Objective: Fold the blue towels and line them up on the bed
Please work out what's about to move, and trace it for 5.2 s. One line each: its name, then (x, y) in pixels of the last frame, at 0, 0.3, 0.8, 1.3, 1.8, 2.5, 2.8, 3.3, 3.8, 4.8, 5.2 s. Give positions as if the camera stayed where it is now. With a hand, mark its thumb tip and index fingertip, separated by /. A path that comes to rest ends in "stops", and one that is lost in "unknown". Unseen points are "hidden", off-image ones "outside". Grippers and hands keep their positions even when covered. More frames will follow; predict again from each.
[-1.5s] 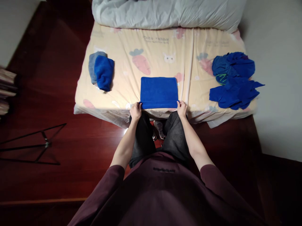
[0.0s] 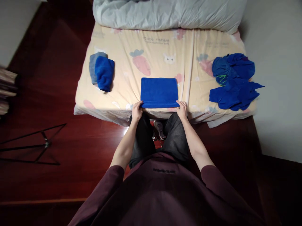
left hand: (140, 109)/(144, 102) (139, 109)/(143, 103) (139, 104)/(140, 104) (138, 103)/(138, 101) (139, 104)/(141, 103) (140, 104)/(141, 103) (139, 104)/(141, 104) (143, 107)/(147, 102) (144, 109)/(146, 101) (140, 108)/(143, 102) (140, 103)/(141, 99)
right hand: (179, 108)/(175, 101) (180, 107)/(176, 102) (177, 103)/(177, 103) (177, 102)/(177, 102) (177, 102)/(177, 104) (177, 103)/(177, 105) (177, 104)/(177, 104) (176, 107)/(171, 103) (174, 108)/(171, 101) (177, 107)/(173, 101) (176, 103)/(177, 99)

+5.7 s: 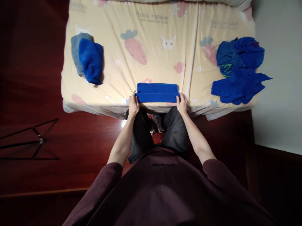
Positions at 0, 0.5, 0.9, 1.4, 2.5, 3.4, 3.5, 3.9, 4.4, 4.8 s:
blue towel: (158, 93) (158, 93) (158, 93) (158, 93) (158, 97) (157, 97) (157, 97) (156, 97) (157, 95) (152, 88)
left hand: (136, 96)/(136, 91) (138, 97)/(138, 92) (138, 97)/(139, 93) (147, 102)/(146, 94) (136, 96)/(135, 93) (135, 95)/(135, 93) (135, 99)/(134, 95) (157, 107)/(155, 105) (152, 94)/(150, 97) (142, 80)/(140, 83)
right hand: (177, 96)/(177, 92) (177, 95)/(177, 92) (177, 96)/(177, 92) (172, 100)/(170, 95) (177, 96)/(178, 91) (178, 96)/(176, 93) (176, 95)/(175, 91) (157, 96)/(156, 89) (158, 98)/(158, 91) (155, 98)/(154, 87)

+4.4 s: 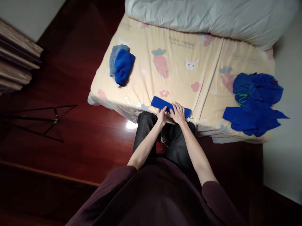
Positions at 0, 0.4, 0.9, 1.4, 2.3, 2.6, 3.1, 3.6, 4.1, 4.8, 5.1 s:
blue towel: (169, 107) (166, 100) (144, 76) (136, 74) (137, 70) stops
blue towel: (256, 118) (256, 118) (256, 118) (256, 118) (256, 118) (256, 118) (256, 118) (262, 124) (218, 133) (173, 128) (163, 127)
left hand: (166, 105)/(163, 108) (162, 93)/(159, 94) (136, 70)/(130, 66) (128, 66)/(121, 61) (119, 88)/(103, 75) (143, 135)/(146, 135) (150, 140)/(151, 140) (154, 142)/(155, 141) (185, 132)/(186, 120) (137, 126)/(133, 124) (104, 115)/(101, 113)
right hand: (171, 110)/(171, 104) (167, 109)/(169, 99) (133, 87)/(140, 82) (122, 78)/(127, 72) (135, 90)/(149, 73) (154, 124)/(156, 122) (217, 131)/(219, 129) (246, 126)/(246, 122) (183, 134)/(176, 127) (209, 128)/(204, 125) (221, 122)/(217, 120)

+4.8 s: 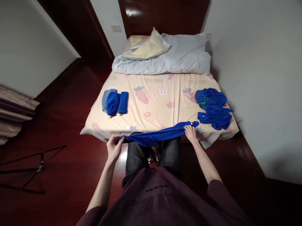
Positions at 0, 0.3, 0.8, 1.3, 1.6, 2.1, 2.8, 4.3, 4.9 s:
blue towel: (156, 136) (147, 135) (156, 137) (163, 148) (144, 145) (169, 145) (150, 158) (153, 89) (158, 112)
left hand: (125, 136)/(122, 137) (101, 132)/(98, 134) (117, 143)/(117, 137) (156, 139)/(160, 137) (166, 149)/(167, 139) (130, 143)/(137, 136) (101, 161)/(95, 162) (105, 85)/(108, 85) (126, 124)/(128, 123)
right hand: (186, 130)/(182, 129) (190, 122)/(188, 122) (187, 128)/(187, 128) (187, 138)/(185, 138) (172, 143)/(171, 145) (190, 140)/(187, 141) (206, 140)/(204, 140) (204, 93)/(204, 91) (191, 125)/(189, 124)

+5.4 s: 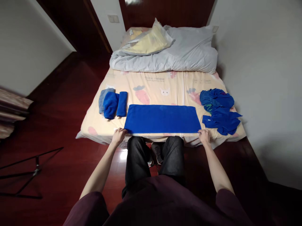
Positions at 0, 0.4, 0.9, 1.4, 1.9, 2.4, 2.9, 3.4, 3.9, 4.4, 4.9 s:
left hand: (125, 133)/(128, 134) (152, 119)/(153, 113) (141, 121)/(139, 116) (157, 126)/(158, 120) (137, 112)/(135, 107) (136, 111)/(133, 106) (139, 111)/(136, 104) (147, 110)/(145, 106) (140, 125)/(137, 119) (144, 147)/(141, 140) (170, 151)/(172, 147)
right hand: (200, 134)/(197, 132) (161, 120)/(159, 114) (175, 121)/(177, 116) (191, 122)/(193, 117) (191, 123)/(193, 117) (159, 115)/(159, 110) (192, 111)/(194, 107) (185, 111)/(186, 107) (189, 126)/(190, 119) (188, 134)/(189, 128) (167, 125)/(166, 125)

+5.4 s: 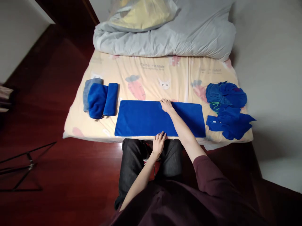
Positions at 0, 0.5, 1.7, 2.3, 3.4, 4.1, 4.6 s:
blue towel: (160, 119) (160, 119) (160, 118) (159, 118) (161, 116) (160, 142) (155, 103)
left hand: (163, 140)/(166, 133) (162, 138)/(166, 136) (163, 135)/(161, 135) (158, 138)/(157, 137) (102, 90)/(94, 77) (99, 130)/(100, 120) (115, 80)/(112, 80)
right hand: (161, 106)/(159, 102) (159, 102)/(159, 101) (159, 100)/(159, 99) (157, 96)/(159, 94) (224, 96)/(221, 86) (218, 129)/(215, 118) unknown

